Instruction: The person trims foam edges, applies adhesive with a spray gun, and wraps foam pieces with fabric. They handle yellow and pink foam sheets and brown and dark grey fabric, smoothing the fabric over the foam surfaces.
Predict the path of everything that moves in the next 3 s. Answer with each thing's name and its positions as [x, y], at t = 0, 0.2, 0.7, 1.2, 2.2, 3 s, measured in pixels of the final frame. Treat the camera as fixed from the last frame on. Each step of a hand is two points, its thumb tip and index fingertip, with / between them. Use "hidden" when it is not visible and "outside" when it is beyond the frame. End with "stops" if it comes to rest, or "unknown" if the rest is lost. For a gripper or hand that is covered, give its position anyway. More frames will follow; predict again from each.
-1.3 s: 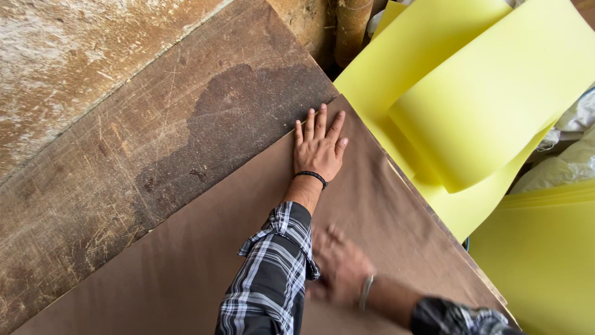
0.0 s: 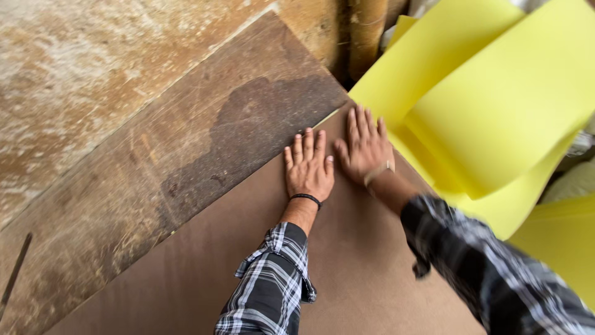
brown fabric sheet: [177, 302] [178, 307] outside [228, 305] [211, 332] [194, 332]
left hand: [330, 156]/[320, 129] [332, 162]/[322, 136] [345, 234]/[327, 205] outside/[327, 314] [169, 268]/[141, 251] outside
right hand: [337, 147]/[356, 113] [385, 227]/[418, 193] [446, 289]/[485, 255] [412, 269]/[422, 230] [179, 267]/[170, 228] [177, 328]/[161, 295]

